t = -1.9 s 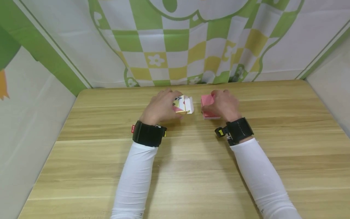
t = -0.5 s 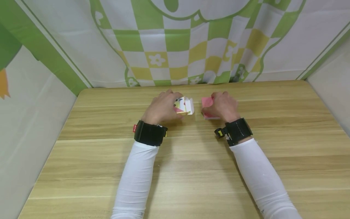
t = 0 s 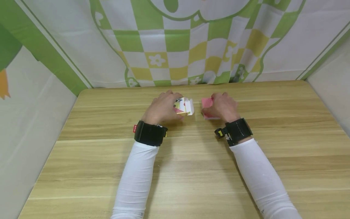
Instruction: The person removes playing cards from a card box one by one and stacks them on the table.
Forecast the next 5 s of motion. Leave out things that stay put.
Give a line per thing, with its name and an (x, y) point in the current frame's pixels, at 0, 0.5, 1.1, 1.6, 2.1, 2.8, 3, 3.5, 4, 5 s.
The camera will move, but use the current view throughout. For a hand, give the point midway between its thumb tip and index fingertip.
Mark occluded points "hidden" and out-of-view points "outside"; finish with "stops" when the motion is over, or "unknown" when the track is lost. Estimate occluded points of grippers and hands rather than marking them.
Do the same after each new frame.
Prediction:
red-backed playing card: hidden hidden hidden hidden hidden (188, 106) (189, 107) (191, 108) (192, 109) (202, 106)
right hand: (202, 104) (202, 104) (189, 101) (180, 110) (181, 112) (183, 113) (186, 113) (193, 107) (185, 113) (197, 109)

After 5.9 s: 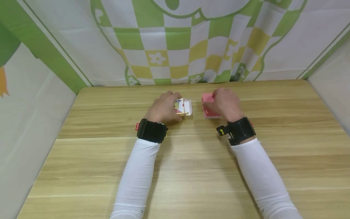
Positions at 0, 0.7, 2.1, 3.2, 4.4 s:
red-backed playing card: (208, 100) (207, 102) (206, 103) (203, 105) (203, 105)
right hand: (203, 102) (204, 107) (203, 110) (204, 100) (205, 96)

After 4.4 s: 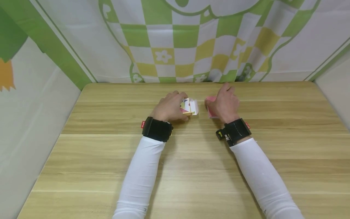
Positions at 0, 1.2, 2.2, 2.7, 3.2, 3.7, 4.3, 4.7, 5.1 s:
right hand: (210, 96) (209, 96) (209, 102) (208, 103) (208, 103) (195, 99) (191, 107) (194, 107) (202, 103)

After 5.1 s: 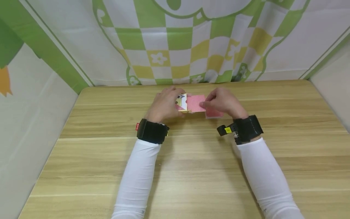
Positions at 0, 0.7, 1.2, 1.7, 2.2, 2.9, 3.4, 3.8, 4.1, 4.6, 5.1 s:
red-backed playing card: (196, 103) (196, 106) (210, 94) (210, 99) (207, 102) (206, 102) (207, 102) (208, 107) stops
right hand: (198, 104) (193, 109) (205, 101) (205, 105) (204, 107) (205, 107) (205, 108) (204, 109) (205, 108) (204, 106) (186, 105)

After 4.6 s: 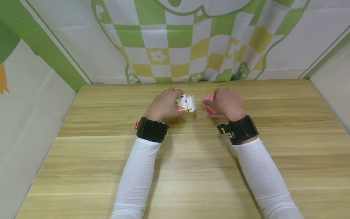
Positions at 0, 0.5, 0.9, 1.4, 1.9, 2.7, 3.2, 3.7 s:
red-backed playing card: hidden hidden hidden hidden (194, 102) (198, 102) (196, 104) (210, 96)
right hand: (204, 105) (186, 104) (187, 106) (189, 107) (190, 109) (197, 101) (189, 109) (204, 101)

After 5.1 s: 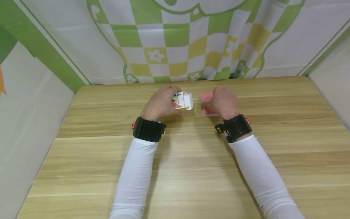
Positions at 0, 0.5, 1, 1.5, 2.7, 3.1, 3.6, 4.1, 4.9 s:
right hand: (203, 104) (203, 105) (203, 105) (203, 105) (202, 106) (202, 106) (201, 104) (201, 103) (201, 93)

